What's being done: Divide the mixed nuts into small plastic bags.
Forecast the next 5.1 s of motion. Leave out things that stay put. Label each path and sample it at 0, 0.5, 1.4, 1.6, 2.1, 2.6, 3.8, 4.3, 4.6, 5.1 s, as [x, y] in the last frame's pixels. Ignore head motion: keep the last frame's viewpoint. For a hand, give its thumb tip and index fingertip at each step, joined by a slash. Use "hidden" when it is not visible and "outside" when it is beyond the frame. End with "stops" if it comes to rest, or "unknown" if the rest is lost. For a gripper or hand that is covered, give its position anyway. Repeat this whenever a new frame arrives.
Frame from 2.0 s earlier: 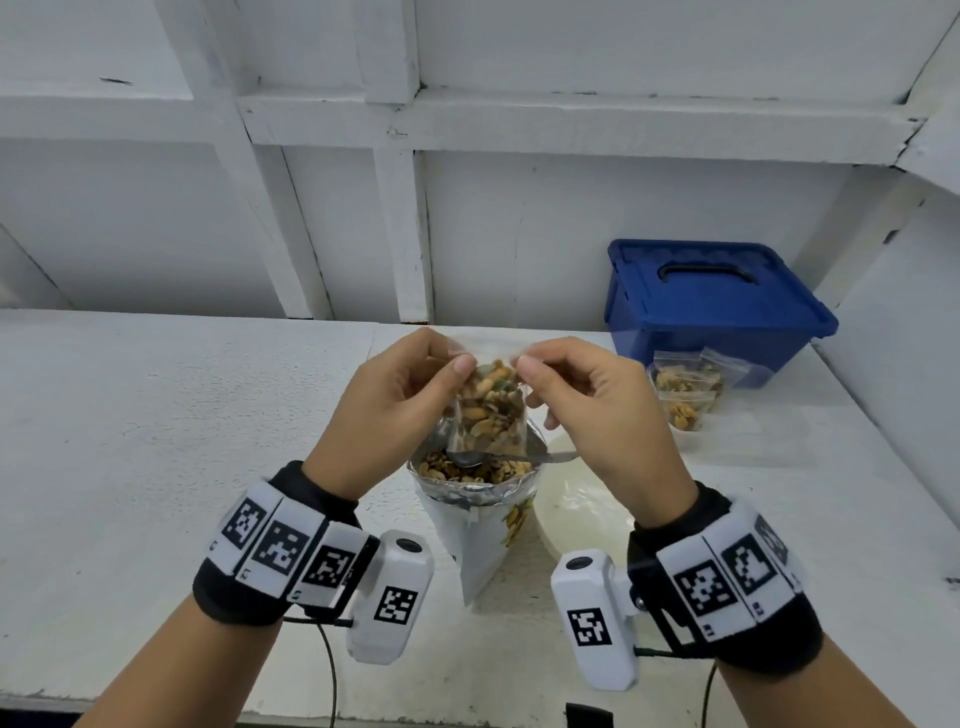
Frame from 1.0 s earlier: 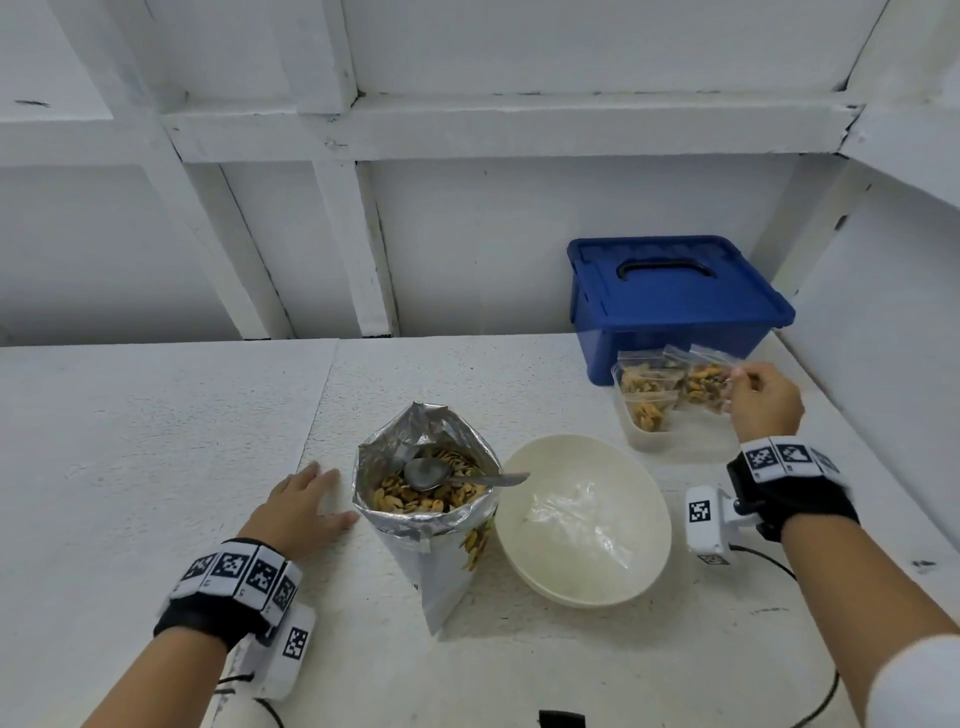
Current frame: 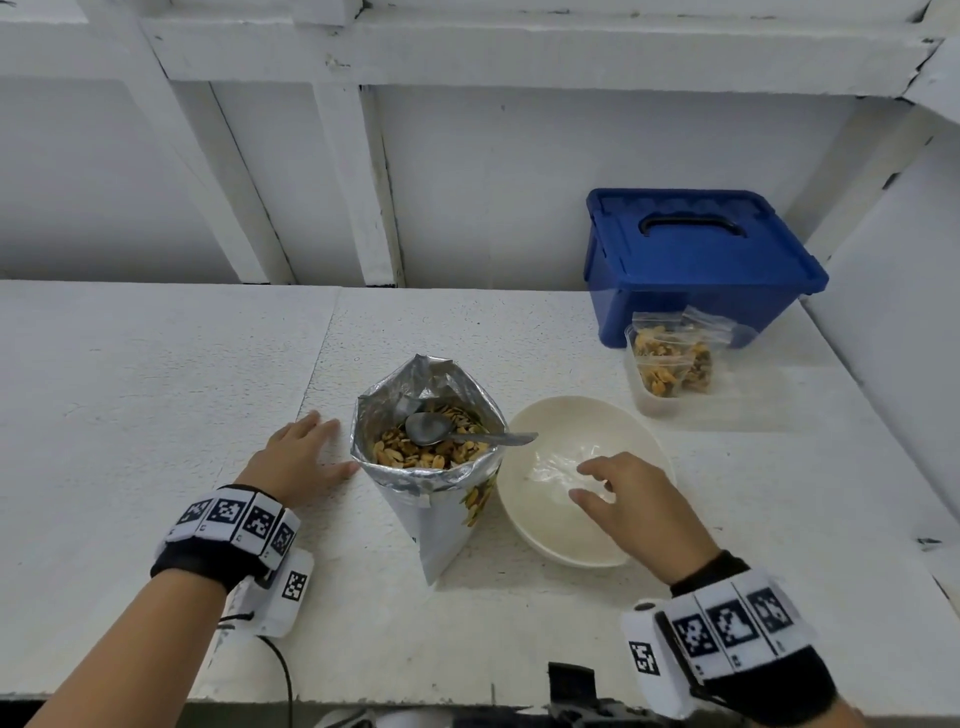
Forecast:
metal spoon: [466, 437] [466, 437] [466, 437] [466, 437] [466, 437] hidden [446, 414] [498, 409] [510, 395] [509, 369]
small clear zip bag: hidden [562, 478] [543, 319] [443, 346] [419, 386] [412, 398] [357, 408] [349, 405] [347, 414] [382, 406]
left hand: [356, 464]/[343, 429] [355, 460]/[338, 420] [350, 341]/[345, 299] [450, 380]/[421, 256] [477, 428]/[445, 314] [474, 449]/[422, 341] [404, 426]/[383, 371] [396, 427]/[379, 359] [381, 453]/[381, 370] [422, 452]/[413, 371]
right hand: [568, 485]/[574, 456] [574, 486]/[575, 471] [581, 329]/[593, 338] [462, 339]/[473, 347] [448, 371]/[408, 368] [454, 390]/[385, 392] [465, 415]/[459, 415] [554, 355]/[536, 372] [593, 340]/[572, 352] [593, 314]/[571, 323]

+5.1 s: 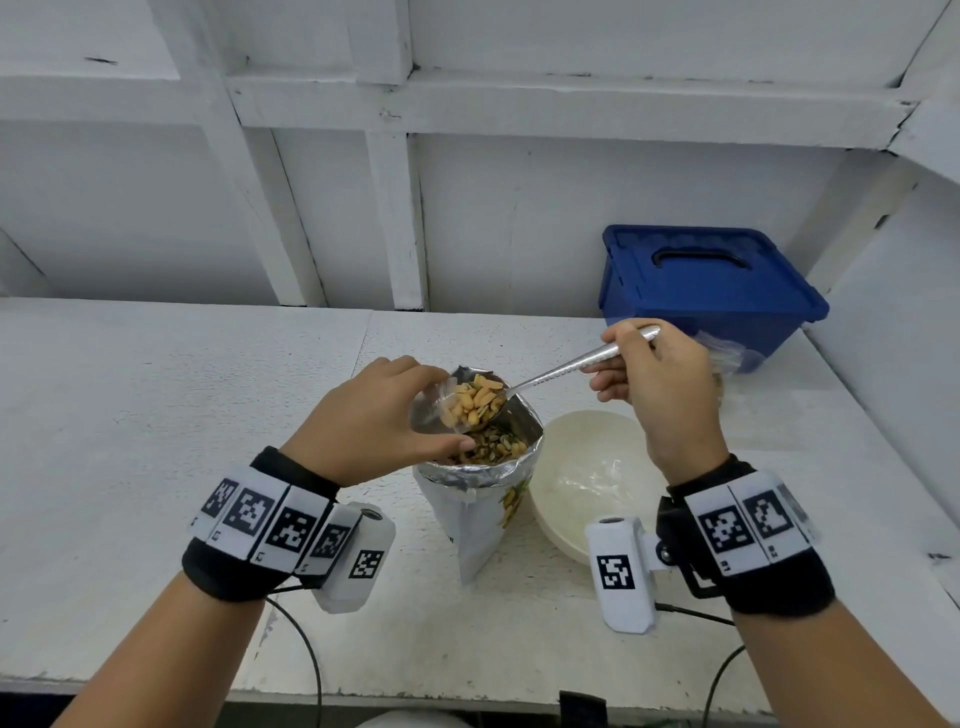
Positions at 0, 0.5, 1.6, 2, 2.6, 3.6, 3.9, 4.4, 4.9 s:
metal spoon: [547, 377] [507, 347] [526, 424] [543, 404] [544, 372] [548, 313] [518, 379] [507, 413] [534, 405]
small clear zip bag: [435, 407] [438, 399] [409, 412] [401, 410] [447, 403] [422, 389] [403, 387] stops
left hand: [477, 443]/[458, 379] [479, 420]/[458, 374] [453, 415]/[437, 379] [461, 430]/[433, 371] [488, 436]/[474, 376] [471, 403]/[447, 360] [449, 397]/[430, 355] [454, 400]/[436, 360] [446, 401]/[434, 347]
right hand: [623, 329]/[604, 336] [552, 276]/[534, 290] [560, 377]/[546, 397] [616, 355]/[596, 365] [616, 318]/[598, 329] [635, 239]/[616, 252] [551, 336]/[533, 339] [524, 372]/[511, 387] [600, 354]/[583, 367]

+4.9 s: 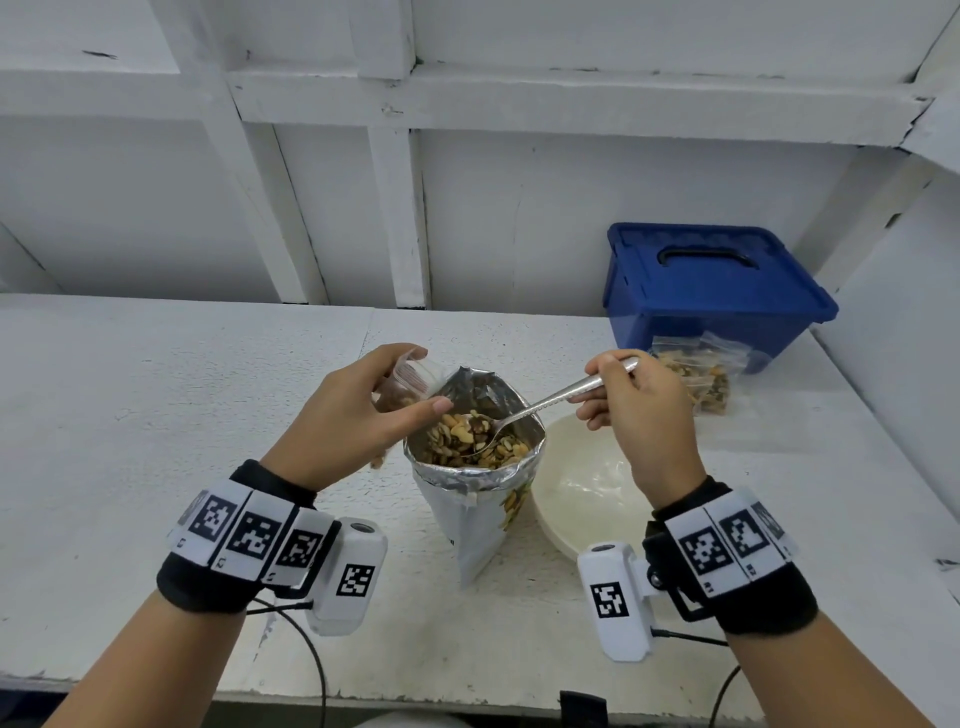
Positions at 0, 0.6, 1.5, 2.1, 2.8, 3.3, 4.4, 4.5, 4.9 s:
metal spoon: [537, 407] [556, 360] [538, 387] [524, 415] [510, 443] stops
small clear zip bag: [403, 389] [435, 397] [391, 394] [423, 356] [484, 385] [734, 330] [699, 394] stops
left hand: [447, 403]/[435, 348] [478, 427]/[464, 356] [437, 377]/[418, 354] [446, 315]/[429, 309] [452, 329]/[464, 337] [375, 451]/[371, 426] [390, 480]/[373, 437] stops
right hand: [605, 356]/[587, 369] [638, 306]/[619, 316] [588, 330]/[579, 337] [413, 409]/[451, 364] [513, 332]/[500, 329] [781, 309]/[760, 305] [736, 376]/[743, 351] [700, 390]/[694, 365] [585, 534]/[578, 464]

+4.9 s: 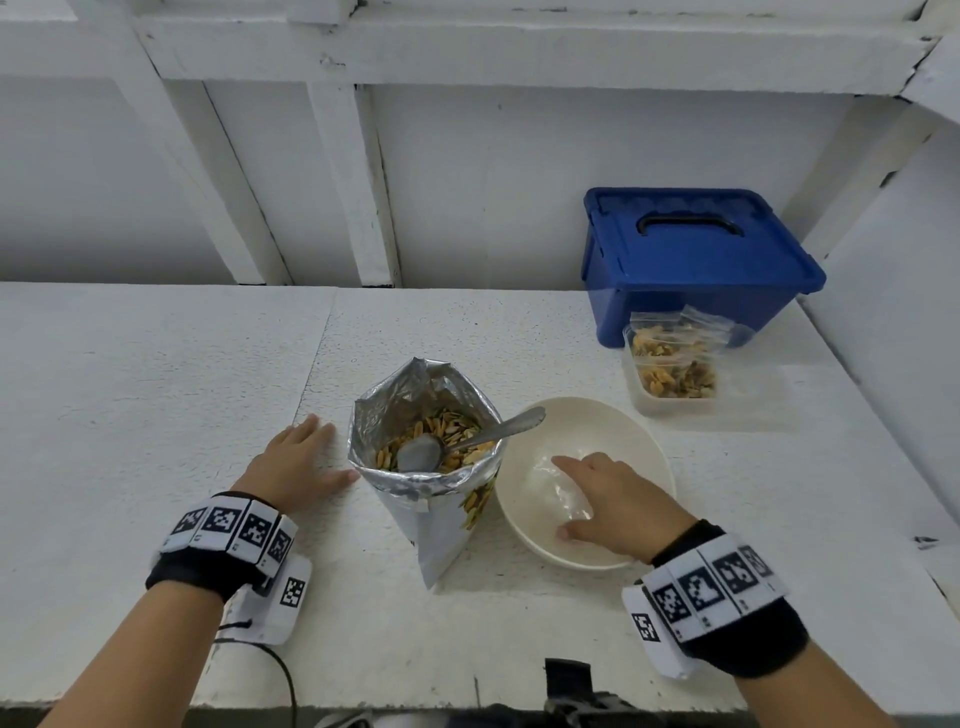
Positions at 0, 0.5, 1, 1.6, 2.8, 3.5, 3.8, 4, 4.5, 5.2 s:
metal spoon: [470, 441] [470, 441] [470, 441] [470, 441] [470, 441] [468, 436] [457, 420] [465, 407] [471, 411] [527, 372]
small clear zip bag: [561, 489] [578, 472] [550, 322] [417, 335] [429, 380] [330, 393] [343, 399] [343, 401] [349, 399] [367, 416]
left hand: [360, 471]/[341, 428] [353, 458]/[336, 432] [378, 339]/[373, 305] [461, 376]/[415, 268] [475, 424]/[442, 332] [368, 405]/[372, 362] [389, 410]/[380, 376] [387, 410]/[377, 373] [398, 409]/[386, 373] [382, 454]/[395, 375]
right hand: [556, 526]/[550, 452] [596, 450]/[587, 429] [605, 280]/[586, 246] [434, 342]/[449, 353] [461, 378]/[400, 365] [494, 415]/[505, 408] [482, 371]/[469, 377] [470, 381]/[464, 382] [496, 359]/[479, 379] [616, 311]/[588, 330]

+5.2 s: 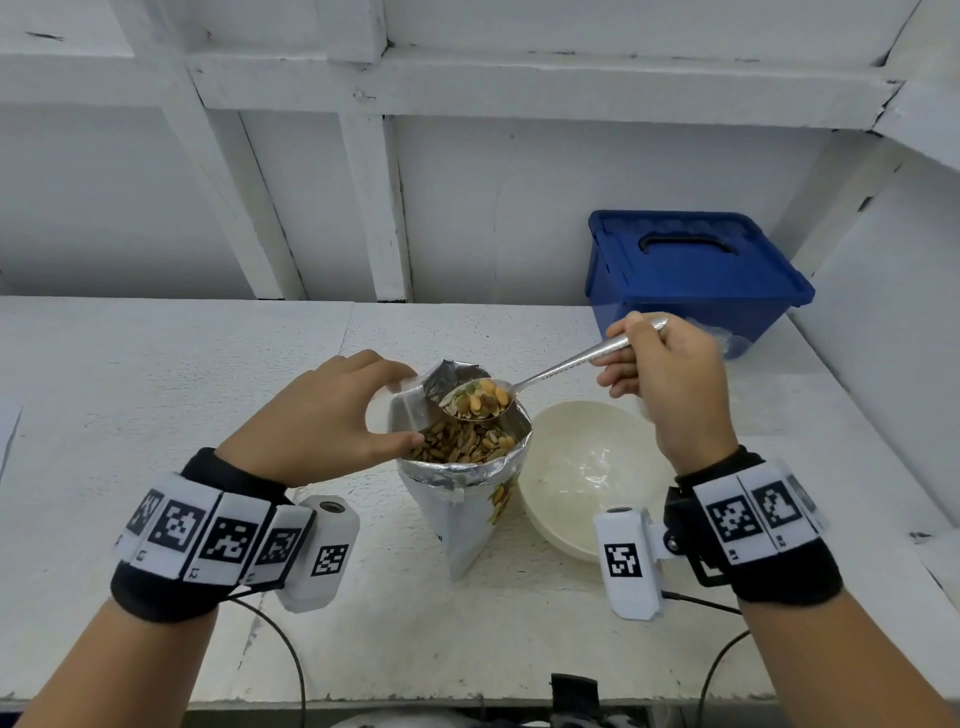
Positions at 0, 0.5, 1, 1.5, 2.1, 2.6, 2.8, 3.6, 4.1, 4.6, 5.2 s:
metal spoon: [549, 372] [513, 341] [527, 372] [489, 412] [527, 397] [541, 362] [520, 361] [517, 369] [489, 417] [513, 401] [536, 354]
small clear zip bag: [406, 410] [435, 395] [392, 385] [402, 389] [392, 398] [415, 403] [429, 399] [397, 397] [396, 402] [390, 400] [416, 401]
left hand: [427, 441]/[427, 375] [476, 421]/[463, 364] [426, 396]/[415, 351] [443, 398]/[427, 360] [427, 418]/[415, 357] [453, 434]/[443, 361] [460, 427]/[449, 358] [435, 405]/[420, 362] [438, 407]/[427, 374] [447, 407]/[423, 363] [451, 427]/[447, 355]
right hand: [633, 314]/[608, 331] [564, 273]/[540, 295] [568, 328]/[547, 331] [502, 387]/[492, 401] [597, 340]/[576, 360] [630, 305]/[602, 323] [595, 294]/[568, 316] [558, 322]/[538, 325] [502, 380]/[490, 393] [582, 341]/[561, 360] [623, 296]/[597, 313]

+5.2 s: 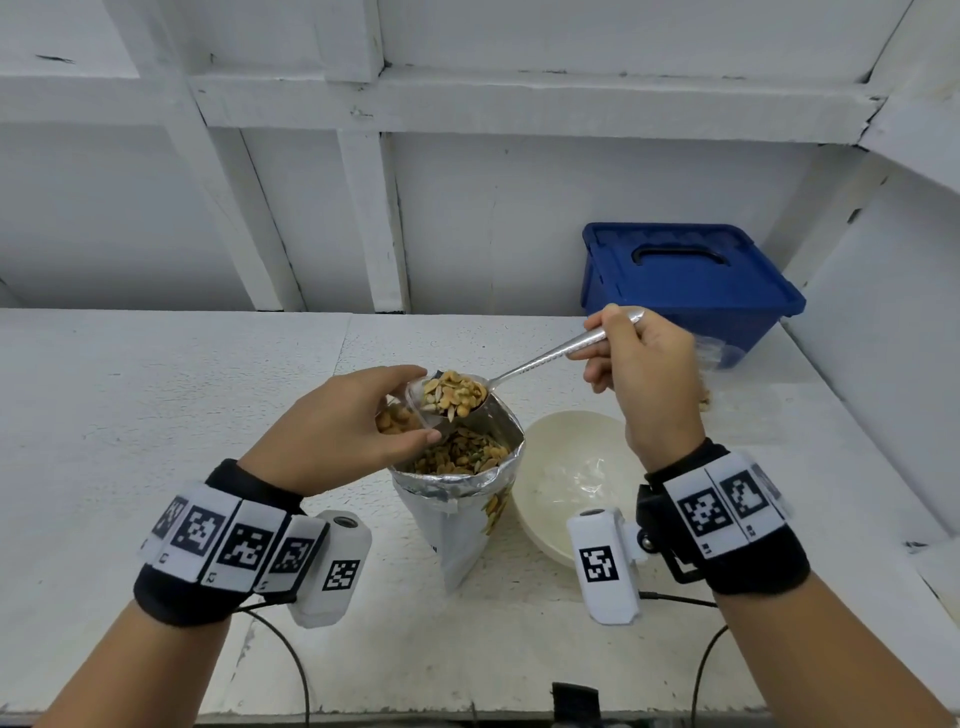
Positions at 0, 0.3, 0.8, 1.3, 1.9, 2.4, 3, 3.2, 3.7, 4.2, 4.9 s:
metal spoon: [528, 365] [505, 354] [524, 327] [546, 357] [488, 445] stops
small clear zip bag: [408, 411] [419, 402] [417, 398] [390, 405] [399, 350] [446, 365] [566, 313] [657, 333] [791, 340] [732, 358] [732, 352]
left hand: [441, 437]/[440, 366] [452, 429]/[445, 353] [441, 420]/[433, 361] [428, 414]/[421, 360] [413, 323]/[400, 299] [422, 331]/[423, 331] [347, 361]/[354, 371] [352, 433]/[346, 422] [364, 477]/[352, 454] [365, 481]/[353, 451] [371, 479]/[353, 454]
right hand: [611, 307]/[586, 324] [572, 289]/[545, 310] [604, 259]/[577, 268] [621, 290]/[595, 300] [432, 393]/[464, 379] [446, 367]/[444, 340] [609, 276]/[595, 271] [693, 304]/[680, 299] [833, 330]/[826, 329] [756, 354]/[749, 354] [615, 455]/[605, 437]

